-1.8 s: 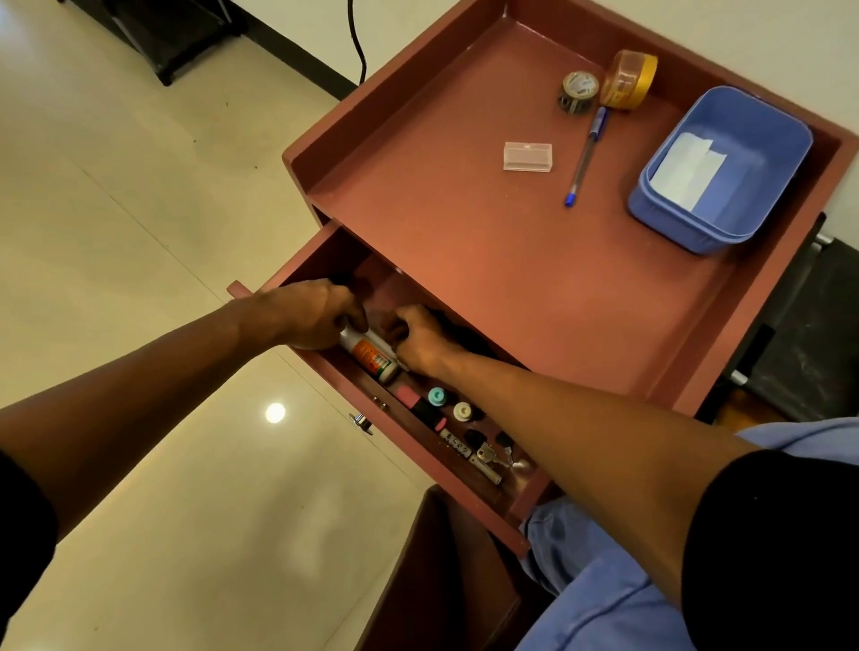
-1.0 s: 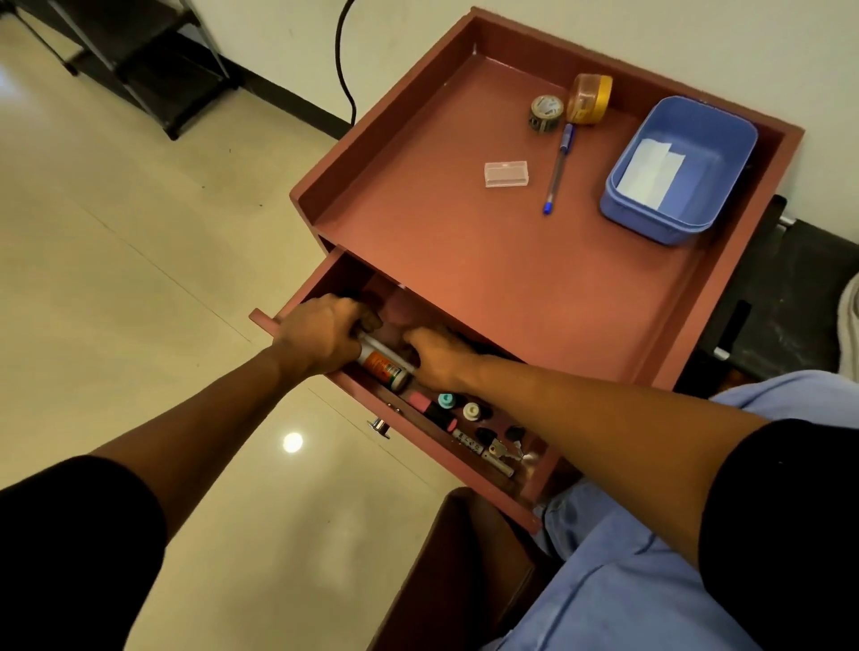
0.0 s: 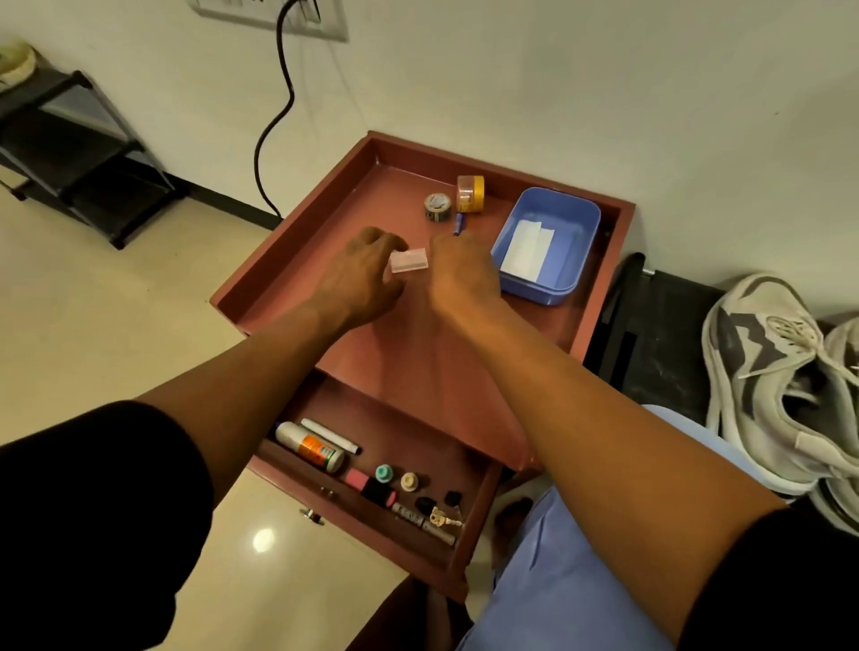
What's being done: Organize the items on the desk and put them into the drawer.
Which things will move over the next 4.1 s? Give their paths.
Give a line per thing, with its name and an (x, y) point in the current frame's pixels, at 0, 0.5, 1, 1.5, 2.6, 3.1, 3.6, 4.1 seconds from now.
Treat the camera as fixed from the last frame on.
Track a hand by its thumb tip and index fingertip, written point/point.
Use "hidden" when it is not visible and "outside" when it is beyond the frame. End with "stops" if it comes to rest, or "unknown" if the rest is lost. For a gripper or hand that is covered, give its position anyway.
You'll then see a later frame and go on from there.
small clear plastic case: (408, 260) (416, 258) (402, 279) (322, 382) (304, 403) (313, 417) (366, 425) hidden
blue ballpoint pen: (458, 231) (456, 239) (446, 261) (378, 358) hidden hidden (332, 436) (336, 438)
left hand: (401, 280)/(401, 248) (401, 262)/(403, 253) (388, 289)/(389, 277) (324, 394)/(322, 372) (306, 412)/(302, 392) (306, 427)/(315, 401) (303, 427)/(306, 381) (303, 422)/(306, 391)
right hand: (450, 259)/(443, 246) (454, 261)/(452, 254) (444, 293)/(459, 255) (402, 385)/(397, 383) (372, 431)/(371, 430) (322, 419)/(335, 407) (363, 418)/(356, 430) (377, 440)/(395, 419)

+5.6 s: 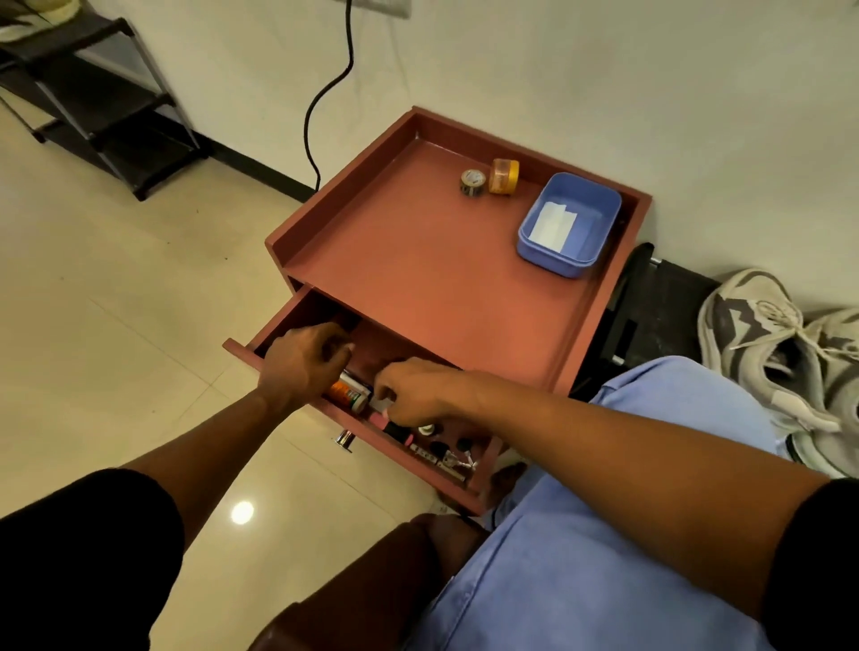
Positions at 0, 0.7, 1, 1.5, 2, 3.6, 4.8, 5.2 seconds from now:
small tape roll: (472, 183) (472, 183) (472, 183) (473, 181) (429, 212) hidden (417, 392) (417, 392)
small jar with yellow lid: (503, 176) (503, 176) (502, 176) (499, 176) (473, 180) hidden (343, 343) (355, 326)
left hand: (351, 345)/(347, 339) (440, 230)/(439, 228) (461, 194)/(456, 183) (479, 189)/(472, 171) (446, 225)/(431, 198) (401, 404)/(395, 395) (341, 371)/(335, 328) (343, 337)/(335, 321)
right hand: (389, 406)/(383, 398) (488, 221)/(480, 219) (506, 193)/(501, 181) (504, 182)/(507, 152) (457, 196)/(473, 165) (445, 423)/(434, 390) (417, 360)/(407, 321) (425, 351)/(412, 309)

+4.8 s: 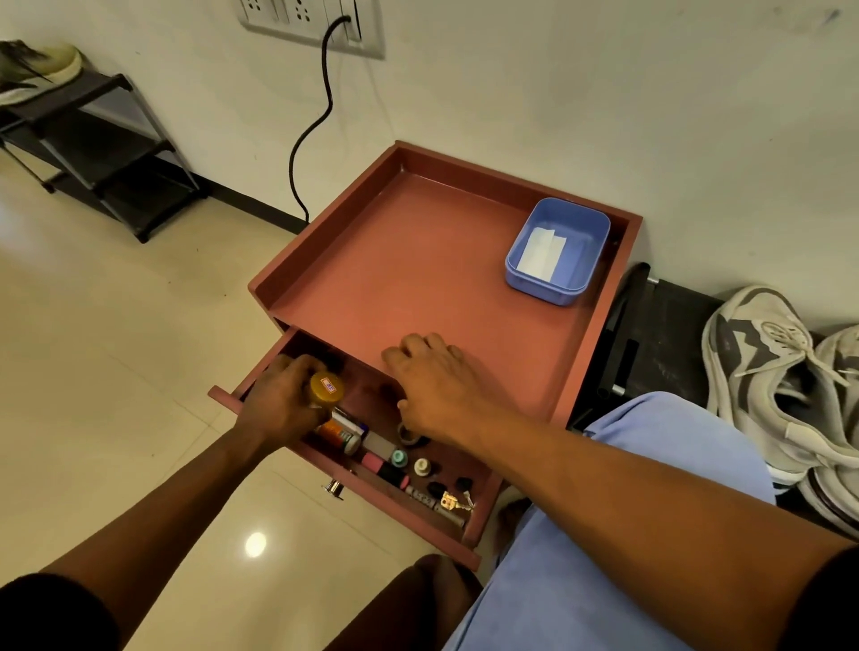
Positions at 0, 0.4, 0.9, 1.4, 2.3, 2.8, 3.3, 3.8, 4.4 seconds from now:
red-brown wooden drawer: (360, 443) (360, 443) (360, 443) (360, 443) (365, 446) (376, 428) (383, 412) (393, 405) (401, 399)
small jar with yellow lid: (325, 389) (340, 369) (338, 370) (328, 395) (328, 395) hidden hidden hidden hidden
left hand: (329, 414)/(322, 370) (332, 377)/(324, 361) (328, 386)/(318, 357) (265, 449)/(312, 364) (310, 465)/(359, 332) (328, 432)/(361, 333) (345, 412)/(357, 337) (358, 395)/(356, 340) (377, 385)/(357, 345)
right hand: (403, 403)/(391, 362) (411, 392)/(396, 349) (411, 395)/(397, 347) (392, 473)/(410, 364) (401, 514)/(410, 374) (418, 489)/(412, 380) (428, 461)/(430, 360) (452, 432)/(444, 364) (457, 408)/(442, 365)

